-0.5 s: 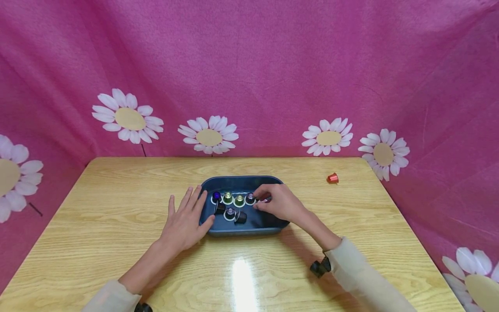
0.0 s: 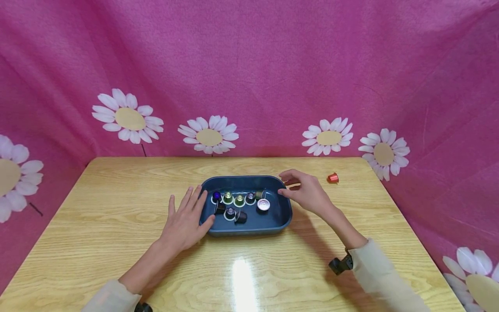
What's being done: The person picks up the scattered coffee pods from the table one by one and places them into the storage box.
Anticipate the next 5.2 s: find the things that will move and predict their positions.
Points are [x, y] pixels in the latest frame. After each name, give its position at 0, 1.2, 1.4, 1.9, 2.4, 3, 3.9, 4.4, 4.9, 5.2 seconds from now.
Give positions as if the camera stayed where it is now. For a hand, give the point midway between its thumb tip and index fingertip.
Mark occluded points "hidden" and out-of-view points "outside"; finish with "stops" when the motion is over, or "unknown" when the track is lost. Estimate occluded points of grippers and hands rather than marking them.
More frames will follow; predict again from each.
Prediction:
red coffee pod: [333, 179] [333, 179] [333, 179] [333, 178] [333, 178] [334, 178] [326, 174] [312, 174] [299, 177] [289, 183]
right hand: [281, 183] [326, 172] [330, 172] [332, 175] [331, 175] [331, 176] [322, 173] [310, 174] [298, 178] [288, 185]

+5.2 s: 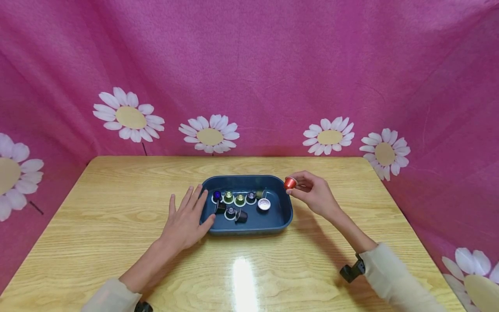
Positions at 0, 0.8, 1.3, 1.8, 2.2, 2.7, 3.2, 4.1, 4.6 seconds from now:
red coffee pod: [290, 183] [269, 201] [261, 209] [257, 209] [256, 210] [255, 211] stops
right hand: [289, 185] [268, 202] [262, 209] [258, 210] stops

